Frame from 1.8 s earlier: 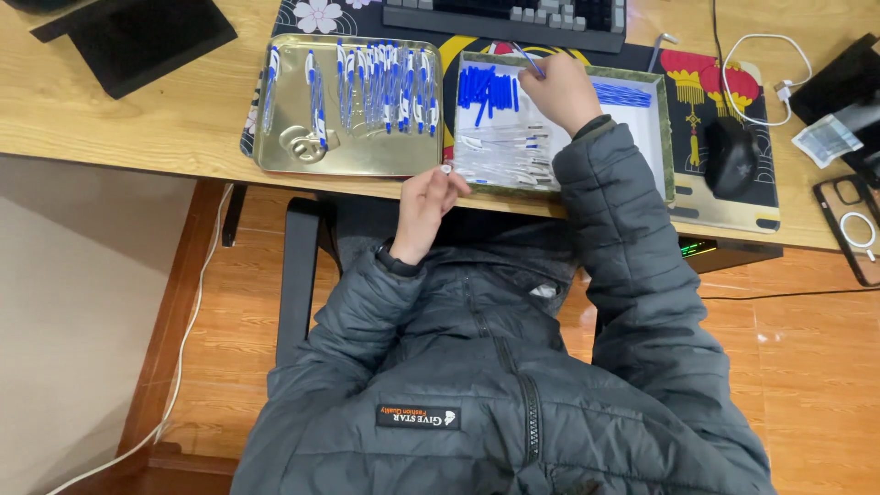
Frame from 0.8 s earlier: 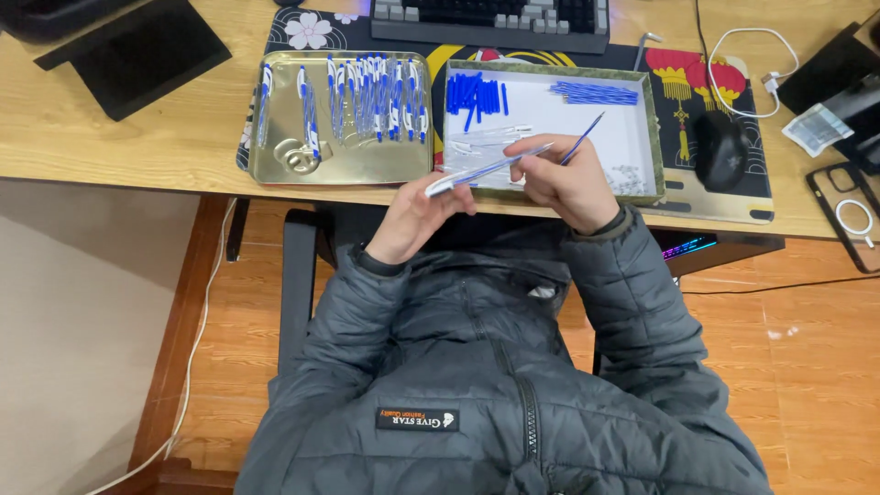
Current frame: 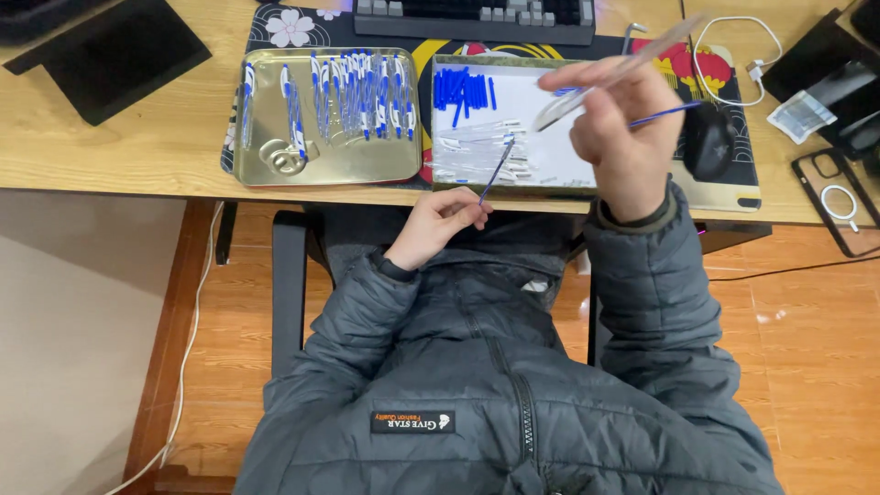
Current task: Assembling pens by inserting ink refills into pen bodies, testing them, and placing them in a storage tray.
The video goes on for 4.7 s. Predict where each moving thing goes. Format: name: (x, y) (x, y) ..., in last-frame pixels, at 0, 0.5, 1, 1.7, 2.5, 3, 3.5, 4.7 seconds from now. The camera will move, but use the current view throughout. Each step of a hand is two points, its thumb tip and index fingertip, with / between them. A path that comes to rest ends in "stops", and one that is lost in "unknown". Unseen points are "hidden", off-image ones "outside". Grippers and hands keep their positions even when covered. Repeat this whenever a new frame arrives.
clear pen barrel with white clip: (619, 73) (600, 60) (605, 134) (551, 65) (559, 74) (493, 96) (467, 118) hidden
thin blue ink refill: (663, 114) (618, 111) (608, 127) (565, 81) (567, 88) (506, 113) (479, 106) (603, 164)
thin blue ink refill: (495, 173) (499, 162) (505, 156) (567, 86) (563, 81) hidden hidden hidden
left hand: (481, 209)/(490, 211) (479, 202)/(486, 206) (483, 198)/(491, 204) (504, 232)/(518, 227) (504, 240)/(518, 234) (504, 241)/(517, 238) (503, 243)/(517, 240) (320, 145)/(309, 129)
right hand: (592, 90)/(586, 84) (550, 103)/(543, 103) (590, 152)/(596, 147) (560, 88)/(563, 70) (566, 92)/(587, 89) (504, 119)/(480, 78) (488, 114)/(483, 101) (587, 170)/(561, 162)

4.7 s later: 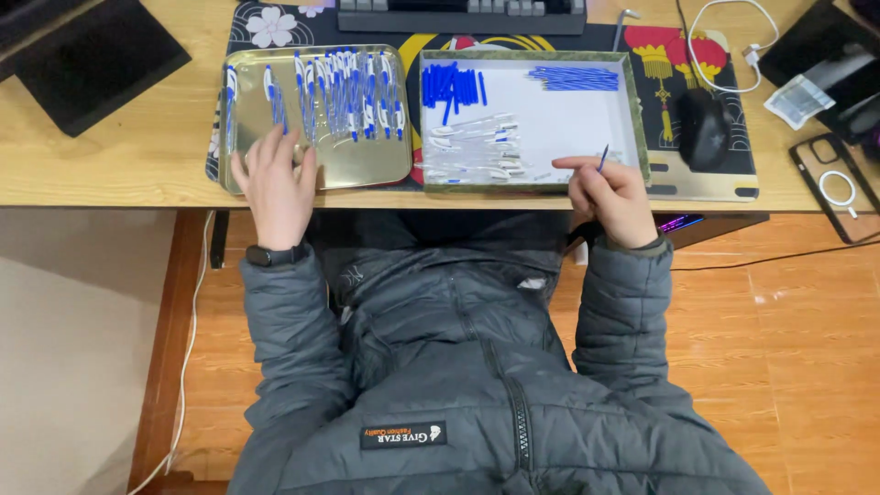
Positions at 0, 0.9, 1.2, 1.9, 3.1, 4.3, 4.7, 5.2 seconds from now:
thin blue ink refill: (602, 159) hidden hidden hidden (515, 191) (537, 203) (518, 229) (520, 228)
clear pen barrel with white clip: (278, 113) (269, 138) (272, 137) (304, 150) (439, 205) (458, 200) (470, 205) (473, 205)
blue pen plunger: hidden hidden hidden (255, 157) (426, 164) (468, 159) (449, 160) (457, 171)
left hand: (311, 150)/(299, 134) (278, 164)/(263, 150) (269, 159)/(261, 145) (304, 148)/(292, 136) (460, 196)/(464, 189) (458, 185)/(472, 174) (463, 184)/(465, 171) (474, 196)/(467, 174)
right hand: (586, 167)/(559, 159) (551, 226)/(548, 245) (487, 255)/(479, 244) (495, 249)/(486, 243) (532, 184)/(516, 186) (514, 192)/(504, 183) (484, 209)/(477, 201) (488, 205)/(479, 196)

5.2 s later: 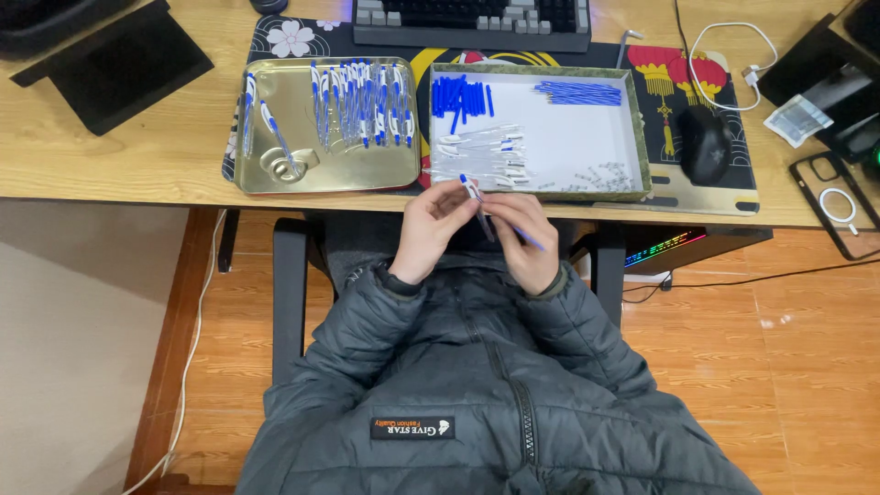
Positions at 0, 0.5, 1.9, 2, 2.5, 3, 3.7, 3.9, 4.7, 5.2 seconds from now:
thin blue ink refill: (523, 234) (537, 223) (553, 230) (558, 226) (554, 223) (548, 223) (567, 160) (525, 64) (496, 45) (454, 237)
clear pen barrel with white clip: (478, 209) (484, 223) (497, 239) (499, 238) (483, 225) (479, 232) (458, 216) (461, 214) (413, 212) (379, 210)
blue pen plunger: (463, 179) (474, 194) (516, 223) (519, 220) (513, 221) (509, 222) (521, 162) (501, 93) (491, 80) hidden
left hand: (479, 204)/(473, 182) (487, 216)/(485, 199) (505, 252)/(493, 239) (506, 251)/(494, 239) (502, 233)/(501, 210) (493, 239)/(494, 233) (481, 213)/(487, 200) (485, 210)/(490, 209) (464, 198)/(477, 236) (317, 174)/(351, 184)
right hand: (492, 211)/(484, 201) (504, 216)/(496, 204) (519, 217)/(507, 219) (524, 213)/(511, 217) (515, 214)/(509, 213) (511, 212)/(507, 211) (514, 163)/(519, 155) (496, 89)/(499, 81) (490, 62)/(492, 77) (439, 246)/(427, 252)

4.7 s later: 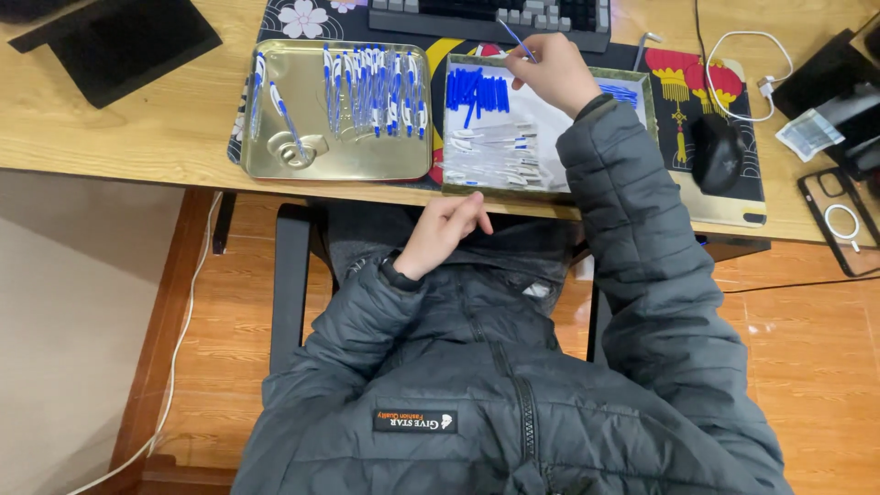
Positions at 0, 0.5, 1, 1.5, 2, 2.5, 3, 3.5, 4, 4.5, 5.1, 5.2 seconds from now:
thin blue ink refill: (517, 40) (466, 234) (578, 161) (566, 172) (674, 151) (575, 175) (593, 155) (534, 199) hidden hidden (506, 118) (498, 117)
clear pen barrel with white clip: (426, 206) (393, 203) (447, 183) (516, 163) (601, 135) (563, 157) (597, 159) (511, 183) hidden hidden (496, 105) (486, 123)
thin blue ink refill: hidden (414, 214) (456, 182) (508, 181) (523, 194) (509, 189) (517, 171) (495, 182) (589, 88) (581, 90) hidden hidden
left hand: (478, 195)/(487, 234) (331, 162)/(367, 175) (379, 177)/(422, 169) (490, 212)/(493, 221) (500, 218)/(504, 212) (497, 214)/(499, 214) (497, 210)/(502, 210) (494, 208)/(504, 208) (497, 207)/(512, 215) (502, 214)/(517, 220) stops
right hand: (510, 58)/(510, 72) (451, 243)/(438, 248) (513, 177)/(503, 168) (506, 167)/(505, 156) (594, 127)/(588, 122) (528, 164)/(523, 168) (586, 174)/(593, 175) (496, 194)/(498, 195) (607, 84)/(612, 81) (603, 103)/(610, 102) (518, 128)/(517, 103) (510, 127)/(510, 109)

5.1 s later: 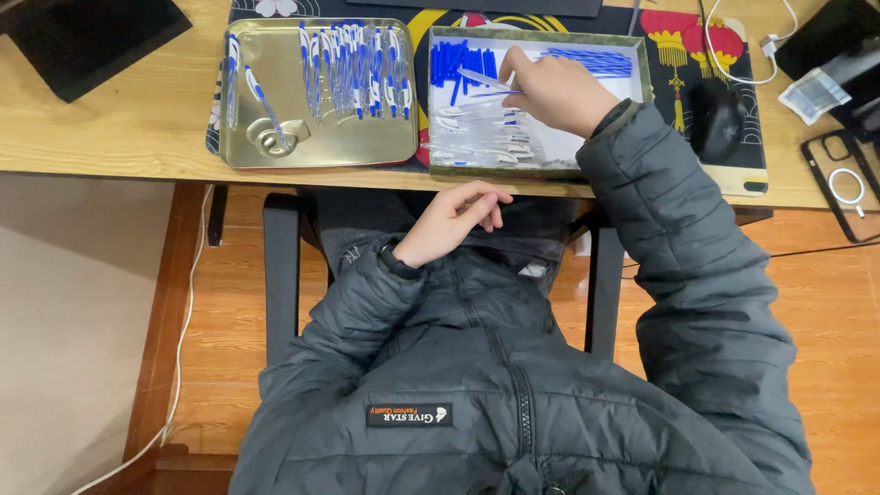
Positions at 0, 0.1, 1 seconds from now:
clear pen barrel with white clip: (484, 80) (474, 100) hidden
left hand: (493, 198)/(511, 201) (492, 199)/(508, 201) (356, 121)/(364, 106)
right hand: (508, 104)/(506, 77) (499, 103)/(498, 83) (495, 108)/(491, 92)

